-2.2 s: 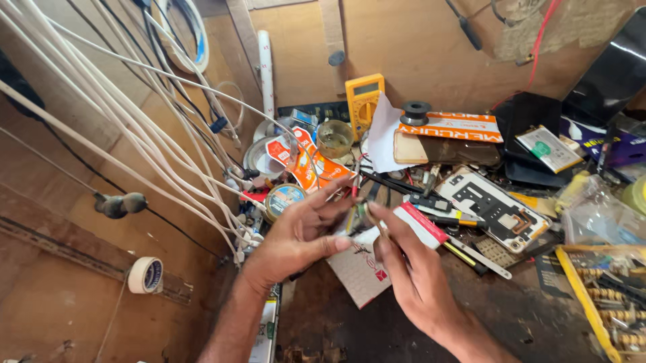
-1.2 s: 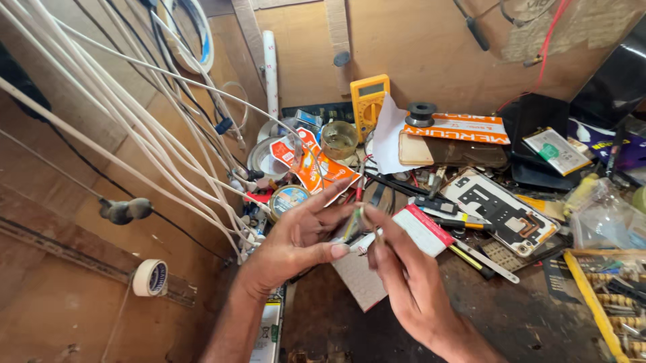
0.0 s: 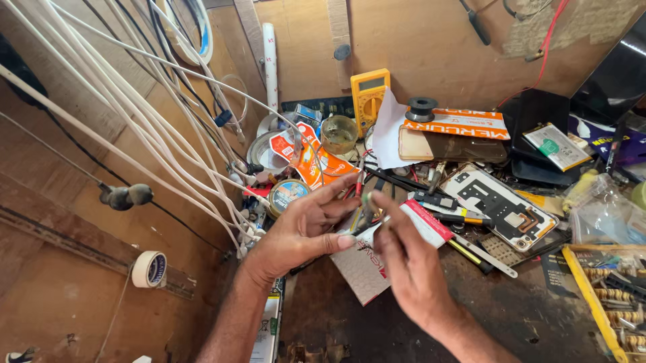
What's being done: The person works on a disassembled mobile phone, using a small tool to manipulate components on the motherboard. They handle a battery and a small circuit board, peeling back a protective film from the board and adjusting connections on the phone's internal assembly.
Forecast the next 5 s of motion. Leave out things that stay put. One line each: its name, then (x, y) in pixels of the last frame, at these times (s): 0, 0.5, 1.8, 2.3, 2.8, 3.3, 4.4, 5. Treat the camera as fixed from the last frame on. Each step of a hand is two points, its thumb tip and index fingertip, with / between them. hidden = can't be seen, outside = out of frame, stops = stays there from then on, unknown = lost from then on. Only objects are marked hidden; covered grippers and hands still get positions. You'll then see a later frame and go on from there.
opened phone with white battery and green sticker: (351, 222) (355, 225) (365, 218) (379, 239) (376, 238) (376, 233) (381, 247) (385, 251)
green and white toothbrush: (386, 222) (394, 217) (412, 215) (446, 241) (440, 255) (435, 242) (452, 260) (417, 254)
left hand: (350, 245)/(357, 177) (351, 246)/(358, 180) (377, 239)/(360, 168) (393, 251)/(365, 181) (395, 253)/(360, 175) (400, 252)/(361, 173) (394, 261)/(363, 190) (395, 267)/(364, 198)
right hand: (386, 236)/(381, 197) (389, 233)/(387, 197) (410, 228)/(406, 191) (437, 251)/(428, 224) (432, 259)/(425, 233) (434, 252)/(423, 227) (457, 268)/(452, 240) (431, 276)/(417, 246)

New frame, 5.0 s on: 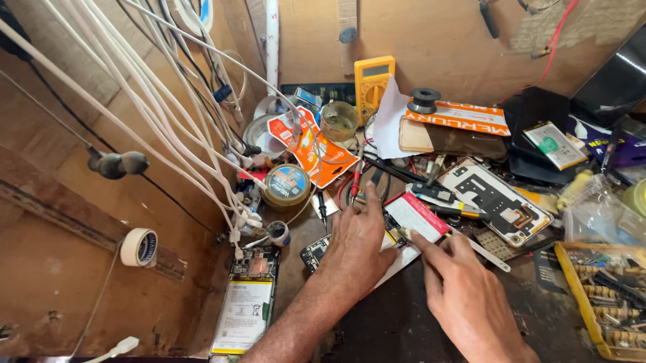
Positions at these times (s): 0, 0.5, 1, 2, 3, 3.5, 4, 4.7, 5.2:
opened phone with white battery and green sticker: (384, 238) (395, 238) (394, 237) (387, 243) (334, 249) (396, 241) (386, 234) (390, 230) (397, 246)
green and white toothbrush: (416, 242) (461, 262) (475, 260) (431, 245) (427, 250) (436, 260) (464, 276) (456, 174) (465, 177)
flat white box with red edge: (408, 224) (408, 224) (408, 224) (408, 224) (399, 259) (400, 229) (413, 214) stops
left hand: (393, 254)/(365, 184) (406, 256)/(382, 180) (411, 270)/(384, 193) (404, 269)/(364, 207) (384, 255)/(361, 192) (384, 249)/(365, 189) (403, 257)/(372, 192) (411, 250)/(379, 193) (401, 221)/(382, 188)
right hand: (429, 265)/(417, 234) (462, 274)/(461, 248) (474, 270)/(476, 245) (451, 271)/(434, 239) (447, 286)/(433, 251) (439, 269)/(430, 240) (459, 287)/(465, 261) (443, 194)/(458, 178) (448, 196)/(460, 189)

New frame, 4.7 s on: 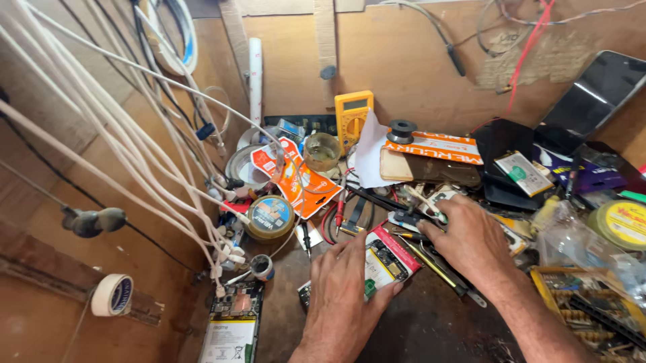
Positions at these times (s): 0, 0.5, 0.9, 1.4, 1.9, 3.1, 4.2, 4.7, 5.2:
opened phone with white battery and green sticker: (373, 268) (381, 285) (381, 285) (381, 285) (381, 285) (381, 285) (381, 285) (368, 279) (362, 282)
green and white toothbrush: (434, 209) (439, 212) (459, 254) (483, 306) (486, 295) (488, 325) stops
small black phone board module: (410, 219) (419, 225) (415, 253) (392, 257) (401, 259) (417, 269) (411, 254) (413, 249) (403, 242)
left hand: (395, 289)/(360, 231) (384, 259)/(363, 225) (405, 256)/(404, 248) (375, 258)/(376, 252) (384, 257)/(383, 255) (399, 267)/(408, 266) (385, 259)/(390, 253) (382, 293)/(354, 243) (376, 312)/(343, 249)
right hand: (423, 228)/(436, 211) (428, 230)/(439, 222) (428, 267)/(444, 261) (471, 302)/(473, 282) (474, 295)/(480, 276) (437, 262)/(432, 246) (433, 262)/(428, 246) (435, 261)/(430, 244) (417, 261)/(415, 247)

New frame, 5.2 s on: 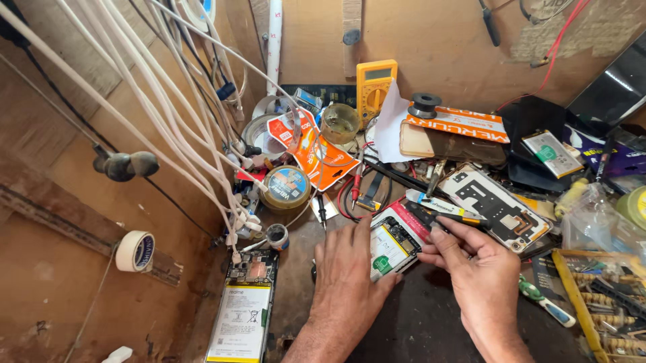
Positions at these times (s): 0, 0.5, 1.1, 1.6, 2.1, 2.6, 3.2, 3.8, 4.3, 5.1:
flat white box with red edge: (406, 224) (411, 220) (397, 267) stops
small black phone board module: (422, 215) (432, 211) (430, 222) (404, 227) (399, 227) (400, 228) (400, 231) (400, 231) (401, 230) (408, 238)
left hand: (394, 280)/(365, 216) (400, 278)/(372, 204) (384, 290)/(358, 219) (388, 279)/(353, 213) (390, 278)/(353, 219) stops
right hand: (439, 233)/(437, 219) (445, 231)/(449, 217) (442, 241)/(446, 227) (415, 241)/(423, 228) (407, 243)/(417, 225) (417, 242)/(423, 229) (417, 248)/(419, 232) (416, 249)/(421, 234) (414, 249)/(421, 239) (417, 254)/(450, 235)

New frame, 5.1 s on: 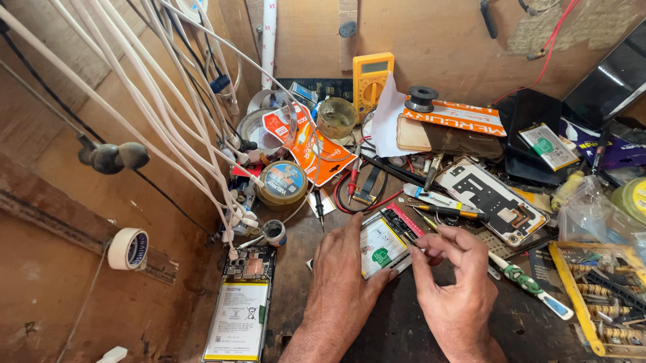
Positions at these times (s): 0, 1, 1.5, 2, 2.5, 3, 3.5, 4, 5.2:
opened phone with white battery and green sticker: (374, 248) (377, 259) (373, 245) (370, 243) (359, 239) (345, 255) stops
small black phone board module: (406, 233) (420, 222) (408, 219) (399, 224) (397, 223) (381, 245) (381, 251) hidden hidden
left hand: (390, 276)/(355, 216) (402, 207)/(398, 207) (377, 228)/(359, 204) (386, 266)/(357, 213) (388, 231)/(367, 207) (373, 225)/(365, 213) (370, 221)/(363, 206) (389, 206)/(389, 189) (404, 207)/(398, 180)
right hand: (415, 249)/(447, 229) (441, 239)/(439, 223) (418, 240)/(427, 229) (408, 243)/(418, 231) (408, 243)/(418, 230) (432, 203)/(435, 196) (426, 197)/(432, 193) (422, 204)/(429, 199) (423, 211)/(425, 204)

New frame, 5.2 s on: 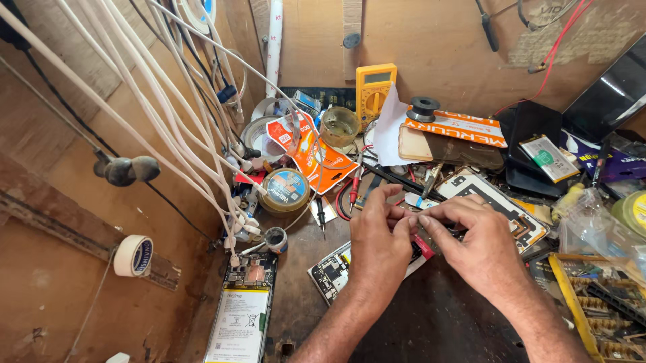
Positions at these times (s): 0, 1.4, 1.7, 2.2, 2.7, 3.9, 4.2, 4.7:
left hand: (406, 217)/(401, 190) (426, 225)/(412, 202) (414, 214)/(394, 193) (418, 220)/(397, 202) (421, 229)/(411, 219) (437, 220)/(426, 187) (438, 222)/(424, 189) (414, 191)/(418, 185)
right hand: (425, 221)/(428, 215) (444, 234)/(449, 223) (472, 220)/(476, 212) (443, 228)/(446, 214) (442, 231)/(448, 225) (451, 222)/(447, 225) (449, 222)/(445, 230) (476, 212)/(469, 217)

